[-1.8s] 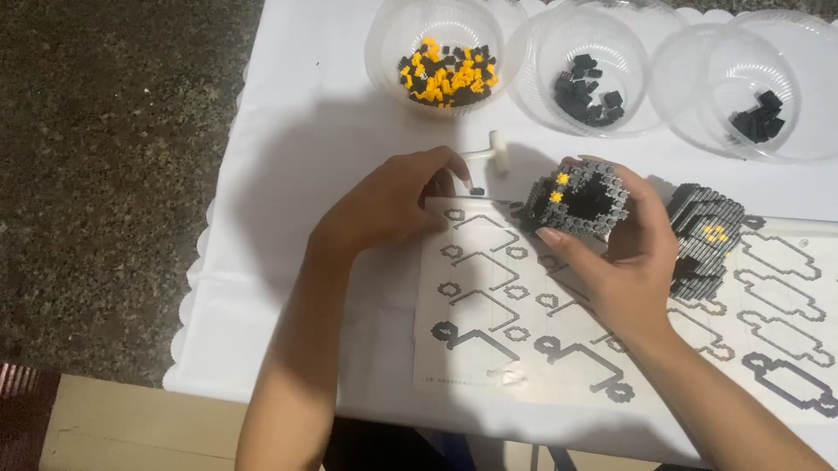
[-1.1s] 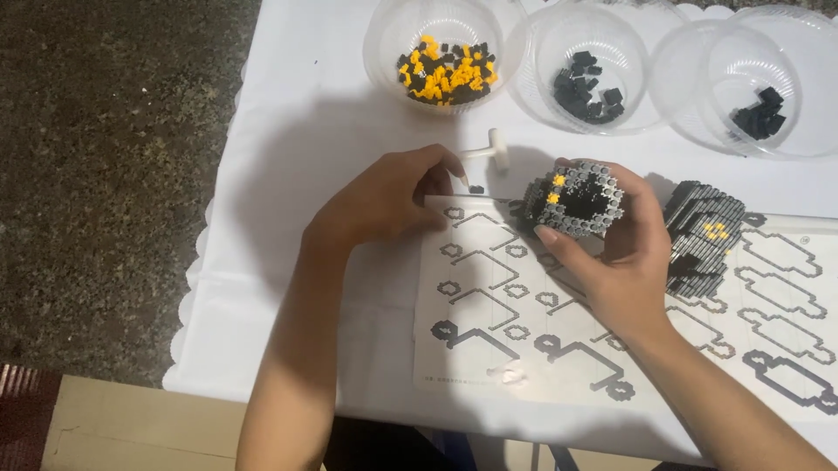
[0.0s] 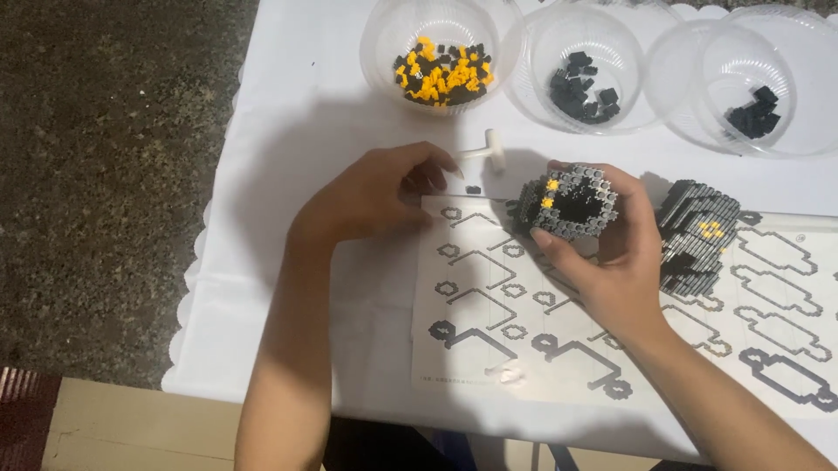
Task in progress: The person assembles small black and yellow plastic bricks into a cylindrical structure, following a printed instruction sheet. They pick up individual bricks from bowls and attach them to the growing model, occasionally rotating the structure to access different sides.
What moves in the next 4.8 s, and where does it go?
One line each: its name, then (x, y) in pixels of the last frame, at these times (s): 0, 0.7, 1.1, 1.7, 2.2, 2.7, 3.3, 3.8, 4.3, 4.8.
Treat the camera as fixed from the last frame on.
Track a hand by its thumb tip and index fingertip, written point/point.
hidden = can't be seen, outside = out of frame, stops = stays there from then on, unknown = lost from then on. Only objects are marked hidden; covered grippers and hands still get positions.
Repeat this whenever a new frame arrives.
black and yellow hollow brick model: (570, 203) (570, 203) (569, 202) (567, 204) (579, 216) (620, 211) (646, 218) (635, 226) (625, 233) (673, 234)
left hand: (428, 221)/(450, 180) (524, 203)/(523, 192) (505, 208)/(517, 200) (514, 192)/(524, 165) (558, 239)/(551, 208) (555, 233)/(559, 221) (592, 274)/(601, 201) (591, 271)/(592, 205) (586, 277)/(610, 218) (638, 293)/(650, 193)
right hand: (538, 233)/(582, 171) (540, 233)/(583, 169) (539, 232)/(583, 169) (536, 235)/(580, 169) (535, 244)/(579, 205) (572, 247)/(595, 230) (585, 266)/(627, 247) (591, 275)/(608, 254) (606, 275)/(609, 248) (658, 234)/(705, 256)

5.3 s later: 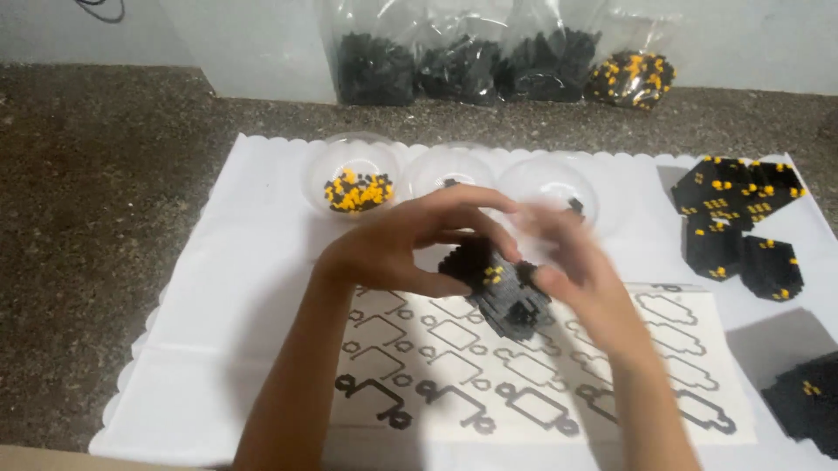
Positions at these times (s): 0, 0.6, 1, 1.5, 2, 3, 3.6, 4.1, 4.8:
black and yellow hollow brick model: (490, 272) (512, 238) (520, 237) (509, 229) (499, 218) (483, 230) (471, 233) (433, 175) (420, 184)
left hand: (471, 289)/(513, 213) (483, 229)/(496, 188) (498, 236)/(504, 185) (484, 219)/(485, 175) (511, 236)/(485, 160) (507, 256)/(506, 189) (490, 257)/(505, 201) (441, 194)/(467, 122) (431, 208)/(438, 127)
right hand: (537, 268)/(523, 212) (525, 249)/(492, 212) (523, 257)/(496, 198) (536, 228)/(506, 185) (509, 229)/(515, 183) (518, 238)/(515, 222) (507, 244)/(504, 239) (474, 172)/(470, 167) (472, 192)/(471, 173)

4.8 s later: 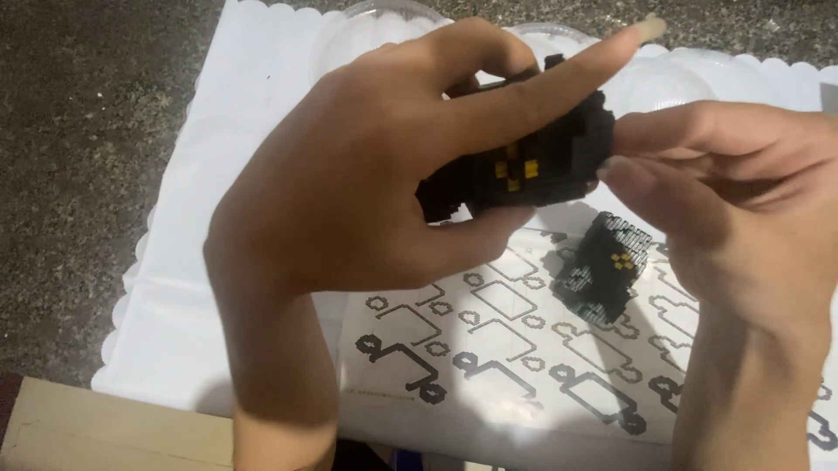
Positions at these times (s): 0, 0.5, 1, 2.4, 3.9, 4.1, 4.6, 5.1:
black and yellow hollow brick model: (524, 147) (553, 141) (538, 127) hidden (180, 84) (409, 129) (404, 178) (383, 171)
black and yellow hollow brick model: (604, 268) (604, 268) (604, 268) (561, 288) (546, 264) (548, 266) (549, 275) (546, 275)
left hand: (537, 186)/(611, 50) (487, 185)/(533, 9) (379, 73)/outside unknown
right hand: (602, 162)/(604, 130) (646, 160)/(652, 143) (756, 146)/(713, 155) (530, 338)/(591, 250) (521, 306)/(564, 217) (516, 306)/(560, 218) (512, 310)/(559, 229) (516, 309)/(560, 238)

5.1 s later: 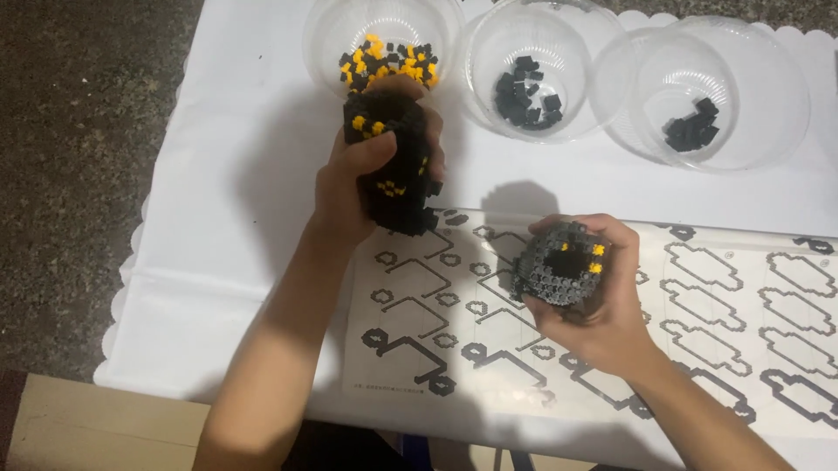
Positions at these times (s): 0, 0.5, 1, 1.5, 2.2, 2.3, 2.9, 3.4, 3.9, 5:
black and yellow hollow brick model: (390, 164) (401, 170) (430, 233) (420, 216) (442, 206) (442, 204) (440, 208) (396, 186) (417, 217) (422, 238)
black and yellow hollow brick model: (560, 267) (560, 267) (560, 270) (561, 273) (542, 242) (549, 238) (571, 233) (554, 244) stops
left hand: (394, 147)/(417, 102) (406, 155)/(429, 115) (444, 251)/(480, 215) (432, 231)/(468, 193) (466, 199)/(486, 169) (464, 195)/(486, 165) (460, 203)/(485, 167) (405, 182)/(438, 142) (437, 228)/(467, 192) (434, 266)/(474, 233)
right hand: (529, 302)/(577, 229) (530, 303)/(575, 229) (532, 302)/(575, 232) (530, 303)/(576, 233) (538, 289)/(549, 203) (546, 281)/(555, 206) (569, 274)/(573, 194) (544, 295)/(563, 217) (543, 295)/(563, 217) (551, 301)/(560, 216)

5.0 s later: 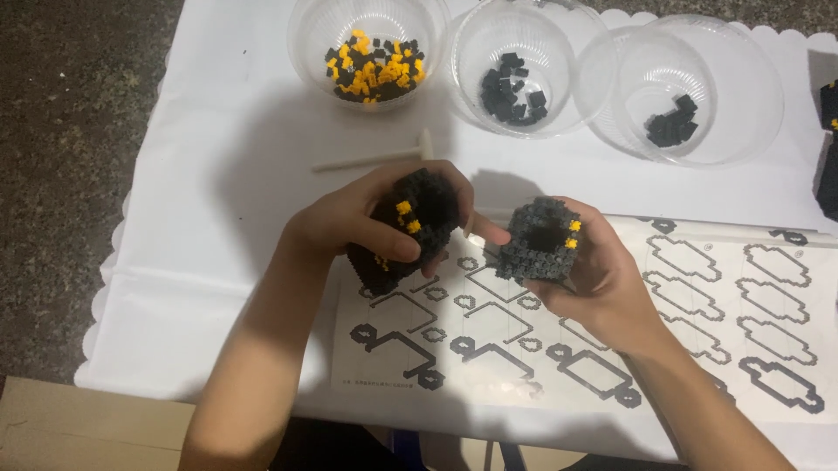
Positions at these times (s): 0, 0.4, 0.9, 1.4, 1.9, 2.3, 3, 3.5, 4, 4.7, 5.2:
black and yellow hollow brick model: (406, 229) (407, 230) (402, 225) (376, 197) (382, 200) stops
left hand: (419, 256)/(459, 224) (420, 259)/(458, 225) (414, 249)/(453, 211) (384, 209)/(425, 170) (391, 212)/(431, 174) (395, 215)/(433, 176) (402, 216)/(437, 177) (404, 221)/(440, 178) (396, 219)/(434, 175) stops

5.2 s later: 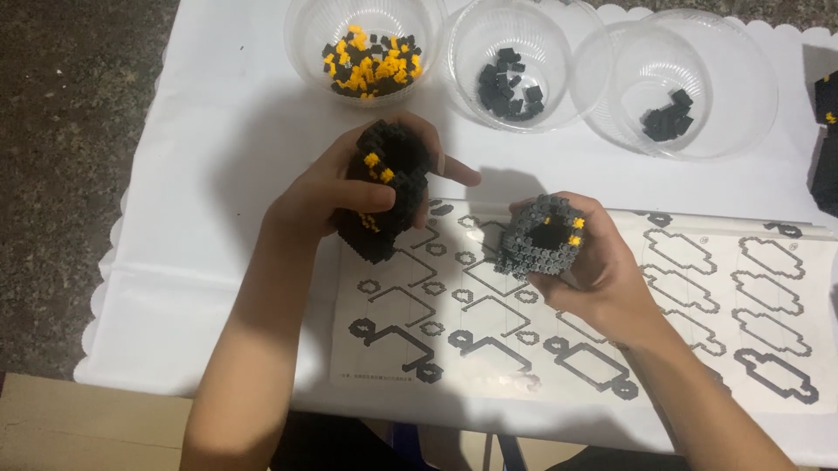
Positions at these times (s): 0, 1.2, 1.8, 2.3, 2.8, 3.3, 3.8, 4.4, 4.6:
black and yellow hollow brick model: (384, 191) (402, 159) (447, 192) (464, 220) (466, 229) (463, 228) (385, 236) (292, 238) (285, 234)
left hand: (394, 204)/(430, 165) (419, 208)/(431, 109) (446, 202)/(467, 123) (449, 237)/(490, 161) (447, 245)/(500, 173) (458, 255)/(509, 179) (414, 186)/(435, 152) (331, 169)/(354, 157) (319, 142)/(335, 145)
right hand: (532, 284)/(543, 207) (531, 277)/(543, 201) (534, 261)/(542, 188) (538, 261)/(544, 191) (532, 266)/(542, 193) (528, 268)/(540, 194) (533, 270)/(541, 199) (543, 273)/(548, 198) (543, 275)/(545, 200)

